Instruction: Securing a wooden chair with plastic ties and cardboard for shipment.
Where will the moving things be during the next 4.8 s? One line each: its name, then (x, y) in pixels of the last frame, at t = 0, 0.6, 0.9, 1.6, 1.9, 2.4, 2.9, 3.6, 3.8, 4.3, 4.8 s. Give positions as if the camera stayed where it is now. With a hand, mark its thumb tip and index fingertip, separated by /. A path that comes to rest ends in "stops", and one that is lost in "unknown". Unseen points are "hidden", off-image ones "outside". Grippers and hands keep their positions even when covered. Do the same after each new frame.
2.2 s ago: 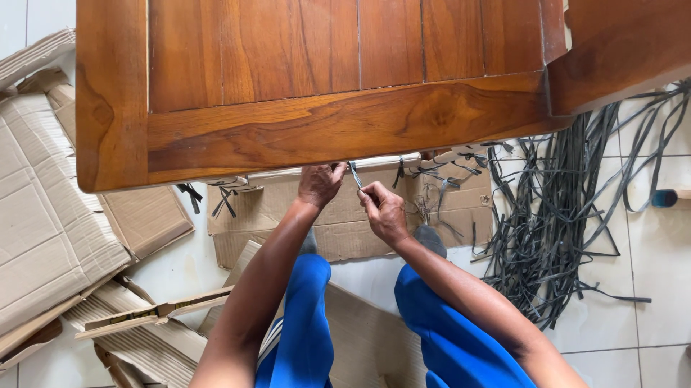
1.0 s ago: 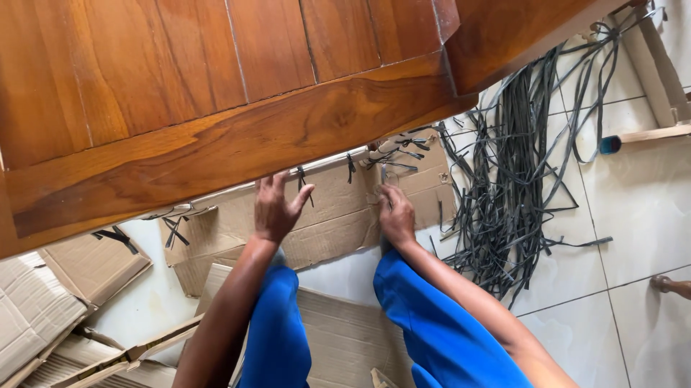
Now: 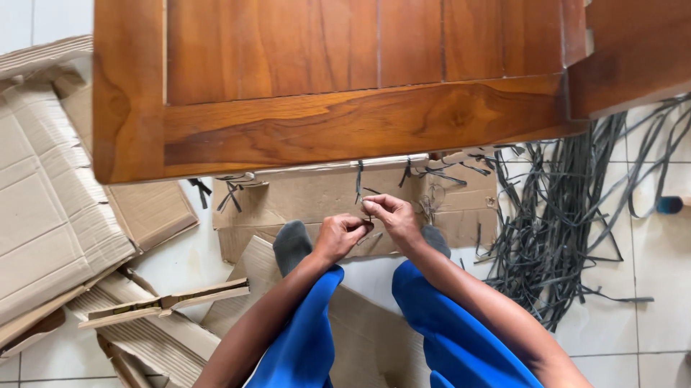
short black plastic tie: (369, 210) (345, 197) (348, 196) (350, 198) (340, 207) (334, 182) (338, 159) (333, 161) (336, 161) (336, 165) (338, 167)
left hand: (368, 230)/(370, 228) (322, 167)/(318, 164) (315, 150)/(315, 155) (319, 161)/(314, 167) (320, 160)/(316, 168) (327, 162)/(315, 160) (333, 157)/(330, 155) (330, 155)/(322, 152) (331, 156)/(322, 154) stops
right hand: (365, 205)/(364, 198) (342, 208)/(339, 198) (340, 186)/(340, 172) (335, 183)/(339, 178) (336, 196)/(335, 193) (339, 200)/(339, 207) (339, 135)/(347, 128) (331, 197)/(329, 192) (344, 180)/(347, 165) (330, 173)/(335, 176) (338, 181)/(340, 179)

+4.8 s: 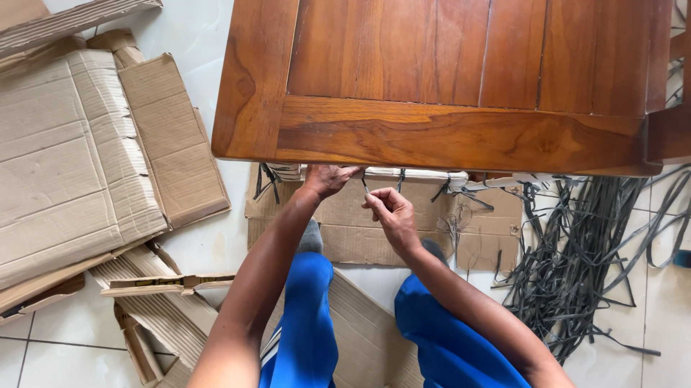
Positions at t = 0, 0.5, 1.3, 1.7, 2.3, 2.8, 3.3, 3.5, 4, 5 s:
left hand: (359, 170)/(350, 168) (361, 178)/(346, 179) (362, 173)/(349, 169) (361, 171)/(347, 171) (353, 168)/(350, 163) (338, 161)/(337, 165) (337, 158)/(337, 167) (338, 160)/(339, 168) (335, 165)/(345, 163) (361, 172)/(334, 184)
right hand: (366, 196)/(367, 194) (368, 179)/(366, 177) (370, 174)/(373, 172) (371, 173)/(370, 178) (368, 170)/(370, 174) (368, 187)/(367, 181) (372, 196)/(369, 189) (370, 196)/(368, 191) (373, 172)/(371, 165) (365, 169)/(367, 173)

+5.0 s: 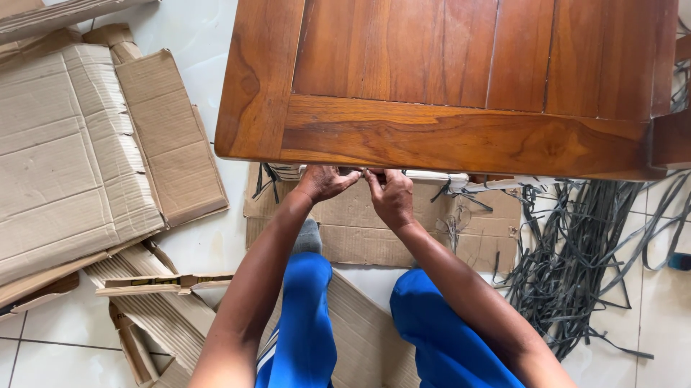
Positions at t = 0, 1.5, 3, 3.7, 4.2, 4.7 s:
short black plastic tie: (363, 171) (361, 170) (372, 186) (373, 180) stops
short black plastic tie: (496, 265) (496, 265) (496, 265) (480, 250) (469, 238) (418, 226)
left hand: (364, 174)/(336, 186) (363, 175)/(351, 175) (336, 180)/(349, 161) (420, 238)/(432, 223) (419, 249)/(426, 239) (410, 236)/(415, 239)
right hand: (368, 171)/(370, 176) (363, 173)/(361, 170) (380, 215)/(380, 214) (482, 251)/(492, 244) (458, 244)/(460, 229) (426, 227)/(418, 218)

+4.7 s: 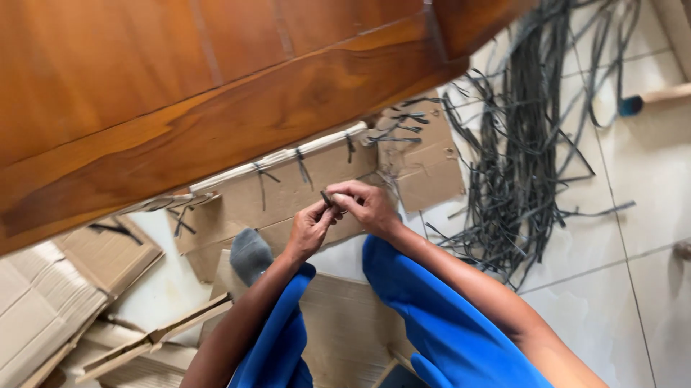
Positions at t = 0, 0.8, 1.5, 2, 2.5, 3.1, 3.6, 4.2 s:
short black plastic tie: (328, 199) (296, 220) (279, 233) (292, 208) (272, 208) (226, 196) (223, 195) (230, 198)
left hand: (337, 209)/(343, 209) (241, 180)/(238, 167) (257, 176)/(258, 179) (264, 168)/(263, 178) (253, 171)/(256, 176) (234, 198)/(239, 203) (239, 203)/(241, 203) (237, 208)/(237, 209)
right hand: (338, 197)/(328, 191) (277, 203)/(281, 206) (254, 212)/(257, 220) (276, 182)/(279, 181) (270, 194)/(264, 186) (242, 214)/(237, 213) (237, 191)/(239, 186) (234, 185)/(232, 183)

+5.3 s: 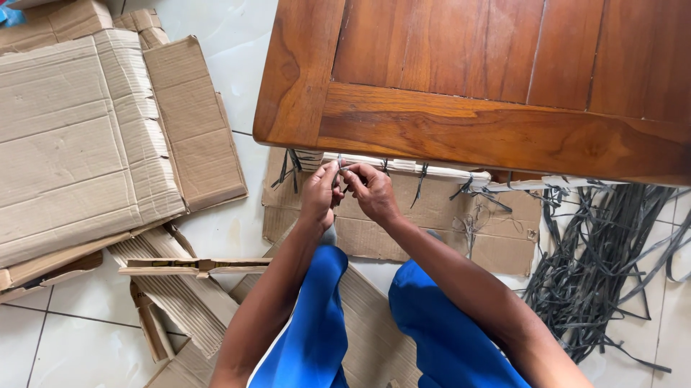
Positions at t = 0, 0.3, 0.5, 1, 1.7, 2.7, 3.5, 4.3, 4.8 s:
left hand: (334, 163)/(343, 164) (336, 164)/(341, 165) (338, 170)/(343, 163) (330, 170)/(329, 173) (319, 168)/(316, 176) (341, 153)/(344, 158) (336, 166)/(340, 167) (336, 166)/(338, 162) (336, 166)/(337, 162)
right hand: (345, 173)/(342, 173) (345, 167)/(350, 167) (344, 173)/(342, 170) (349, 168)/(349, 163) (359, 179)/(358, 175) (349, 184)/(348, 180) (340, 170)/(338, 163) (344, 162)/(345, 160) (342, 158)/(344, 159)

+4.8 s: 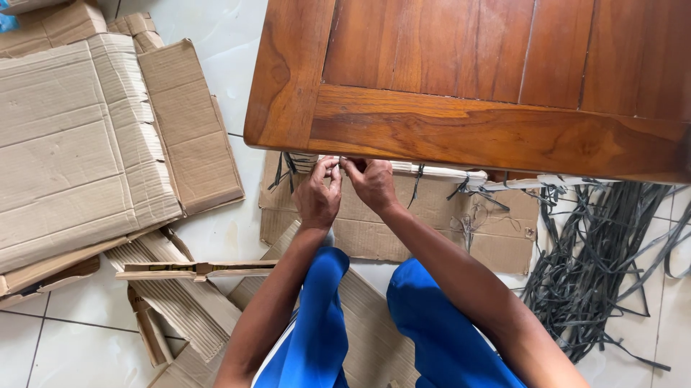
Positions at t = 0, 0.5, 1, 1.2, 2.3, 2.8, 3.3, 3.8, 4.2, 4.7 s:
short black plastic tie: (339, 163) (337, 162) (339, 167) (337, 166) (342, 163) (343, 164) (344, 161) (342, 149) stops
left hand: (336, 169)/(337, 165) (336, 165)/(336, 163) (336, 166)/(337, 163) (337, 174)/(337, 171) (331, 174)/(331, 171) (334, 178)/(332, 177) (331, 178)/(331, 171) (337, 184)/(337, 177) (289, 160)/(280, 156) (232, 34)/outside
right hand: (342, 162)/(344, 162) (340, 170)/(338, 163) (341, 171)/(337, 168) (341, 171)/(336, 168) (350, 158)/(360, 159) (362, 158)/(365, 166) (368, 157)/(369, 165) (371, 166)/(366, 158) (387, 192)/(383, 189) (447, 217)/(448, 208)

